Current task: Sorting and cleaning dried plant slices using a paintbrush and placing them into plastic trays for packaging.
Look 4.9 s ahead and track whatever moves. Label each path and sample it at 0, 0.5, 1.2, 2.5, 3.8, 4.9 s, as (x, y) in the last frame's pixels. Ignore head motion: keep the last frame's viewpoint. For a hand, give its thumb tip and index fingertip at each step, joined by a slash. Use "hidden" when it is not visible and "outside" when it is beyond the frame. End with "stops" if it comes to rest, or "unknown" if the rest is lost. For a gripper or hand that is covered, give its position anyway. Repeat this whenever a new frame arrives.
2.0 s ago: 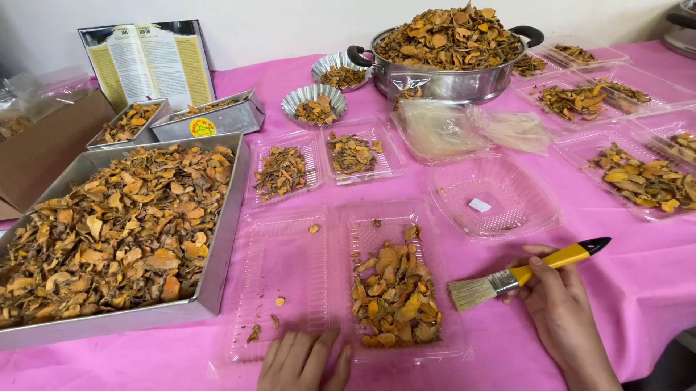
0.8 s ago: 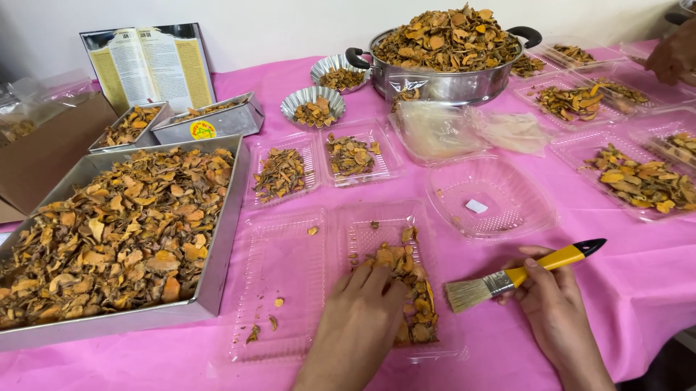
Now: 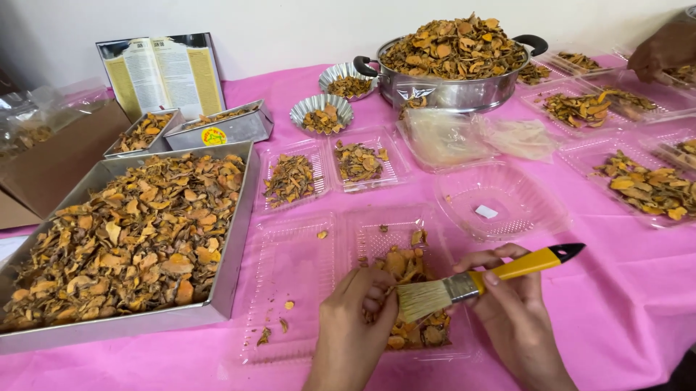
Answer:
yellow-handled paintbrush: (487, 279) (500, 272) (507, 312) (506, 300) (505, 315) (496, 288)
dried tan-yellow plant slice: (391, 291) (406, 289) (405, 291) (407, 297) (403, 306) (396, 292)
left hand: (390, 296)/(393, 288) (416, 314)/(398, 308) (423, 323)/(401, 264) (424, 334)/(403, 273) (420, 347)/(403, 281) (411, 330)/(389, 267)
right hand: (488, 278)/(495, 253) (500, 277)/(500, 260) (519, 291)/(496, 301) (526, 291)/(512, 296) (526, 300)/(503, 313) (525, 286)/(510, 288)

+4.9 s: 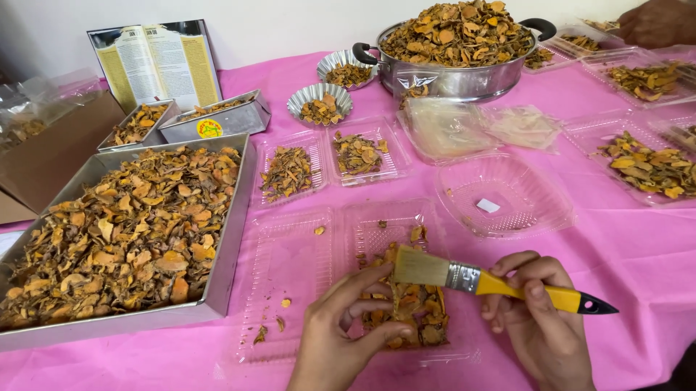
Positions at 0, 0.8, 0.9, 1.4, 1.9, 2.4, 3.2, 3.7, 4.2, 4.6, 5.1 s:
yellow-handled paintbrush: (500, 287) (501, 311) (507, 298) (504, 303) (507, 322) (506, 308) (503, 307) (503, 299) (497, 311) (503, 305) (499, 311)
dried tan-yellow plant slice: (396, 291) (396, 299) (396, 299) (394, 297) (397, 302) (399, 302) (392, 298) (390, 278) (403, 278) (389, 279) (388, 279)
left hand: (410, 331)/(389, 265) (411, 337)/(393, 271) (413, 337)/(394, 270) (412, 335)/(392, 271) (411, 338)/(398, 276) (415, 340)/(395, 274) (389, 303)/(388, 291) (385, 300)/(392, 277) (387, 296)/(398, 288) (382, 297)/(386, 289) (383, 298)/(382, 282)
right hand: (531, 286)/(515, 287) (534, 298)/(499, 310) (548, 288)/(509, 297) (554, 281)/(511, 303) (557, 282)/(513, 318) (564, 275)/(515, 307) (561, 277)/(509, 302) (555, 290)/(504, 297) (550, 296)/(492, 307) (559, 295)/(502, 302) (555, 293)/(497, 310)

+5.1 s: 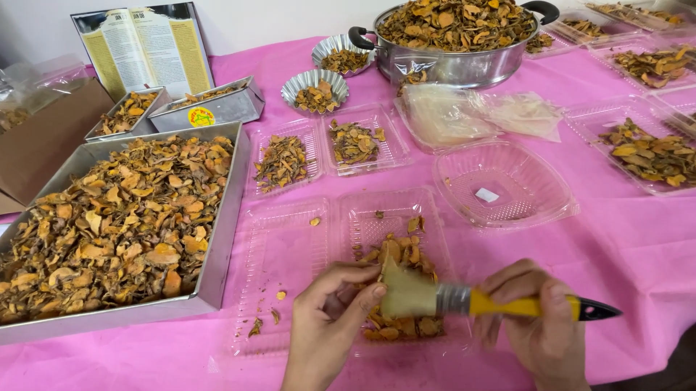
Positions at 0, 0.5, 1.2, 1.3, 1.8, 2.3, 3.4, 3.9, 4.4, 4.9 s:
yellow-handled paintbrush: (497, 303) (497, 305) (497, 298) (505, 304) (488, 296) (503, 277) (509, 277) (506, 295) (529, 292) (551, 290)
rounded clear plastic container with white label: (505, 185) (505, 185) (505, 185) (505, 185) (505, 185) (505, 185) (505, 185) (505, 185) (505, 185) (517, 221)
dried tan-yellow plant slice: (385, 272) (383, 271) (390, 276) (386, 277) (380, 298) (395, 279) (393, 268) (400, 286) (384, 270) (420, 254)
left hand: (380, 291)/(378, 274) (386, 292)/(376, 253) (400, 304)/(389, 250) (393, 299)/(387, 247) (373, 298)/(380, 257) (381, 289)/(381, 288) (383, 291)/(393, 300) (388, 293)/(392, 299) (372, 291)/(378, 296) (401, 268)/(397, 273)
right hand: (554, 284)/(495, 301) (550, 281)/(495, 303) (551, 274)/(494, 298) (561, 270)/(506, 300) (537, 275)/(481, 295) (559, 268)/(501, 276) (577, 257)/(520, 275) (582, 260)/(529, 284) (672, 283)/(632, 209) (551, 293)/(531, 260)

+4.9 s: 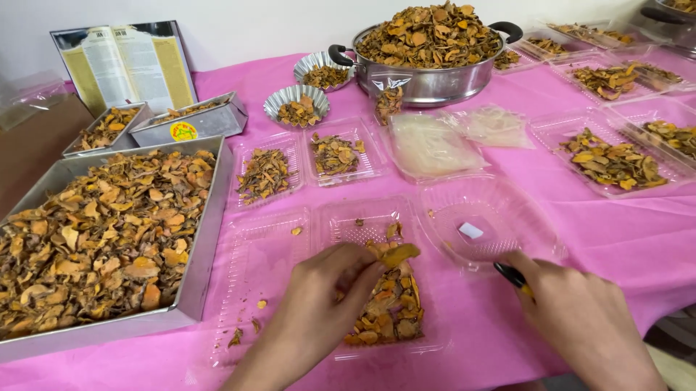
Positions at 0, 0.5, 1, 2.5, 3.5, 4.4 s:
yellow-handled paintbrush: (524, 288) (606, 343) (575, 312) (486, 280) (491, 286) (478, 306)
dried tan-yellow plant slice: (399, 255) (436, 236) (471, 218) stops
left hand: (381, 269)/(378, 275) (480, 211)/(460, 170) (369, 313)/(370, 269) (375, 293)/(368, 265) (372, 293)/(366, 266) (376, 293)/(371, 272)
right hand: (524, 290)/(505, 261) (569, 312)/(560, 270) (642, 282)/(599, 288) (520, 292)/(510, 273) (532, 283)/(510, 283) (525, 282)/(502, 284)

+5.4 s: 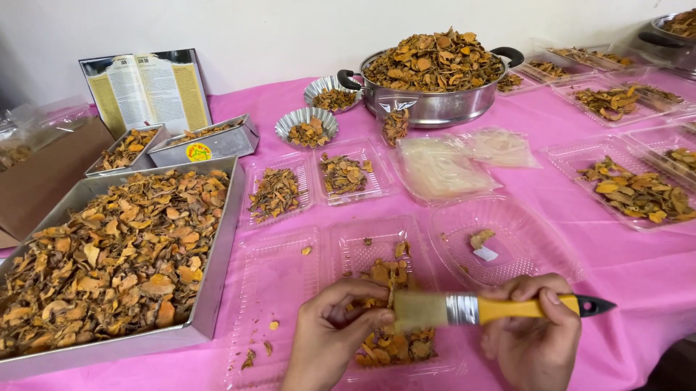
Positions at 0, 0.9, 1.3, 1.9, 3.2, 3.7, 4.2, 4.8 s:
yellow-handled paintbrush: (500, 310) (497, 319) (496, 314) (502, 302) (491, 338) (503, 320) (494, 336) (514, 305)
right hand: (541, 295)/(519, 302) (531, 305)/(512, 311) (536, 299)/(514, 304) (536, 294)/(517, 303) (533, 314)/(506, 320) (559, 320)/(530, 310) (540, 320)/(508, 323) (559, 318)/(530, 313)

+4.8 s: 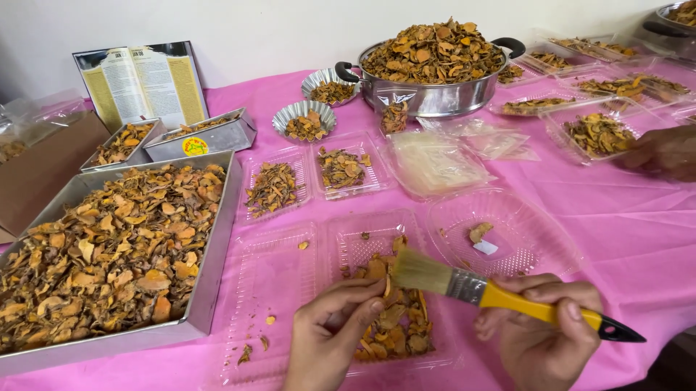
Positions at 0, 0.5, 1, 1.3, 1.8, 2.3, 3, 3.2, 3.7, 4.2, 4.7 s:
yellow-handled paintbrush: (511, 300) (503, 310) (489, 323) (478, 331) (597, 282) (612, 280) (558, 288) (525, 292) (495, 305) (506, 299) (509, 303)
dried orange plant slice: (387, 287) (383, 288) (373, 282) (372, 279) (436, 255) (496, 234) stops
dried orange-brown plant slice: hidden hidden hidden hidden hidden hidden (372, 267) (377, 263) (392, 284) stops
left hand: (377, 304)/(380, 287) (378, 305)/(370, 254) (375, 302)/(371, 265) (373, 298)/(372, 262) (442, 225)/(441, 190) (391, 259)/(404, 263) (361, 276)/(380, 251) (365, 264)/(375, 248) (393, 303)/(385, 261) (387, 290)/(386, 256) (385, 296)/(391, 263)
right hand: (557, 313)/(528, 308) (549, 313)/(518, 308) (539, 314)/(509, 312) (526, 317)/(497, 319) (665, 332)/(633, 308) (676, 338)/(644, 308) (635, 333)/(605, 304) (585, 314)/(557, 297) (541, 308)/(510, 300) (568, 309)/(526, 301) (572, 314)/(521, 313)

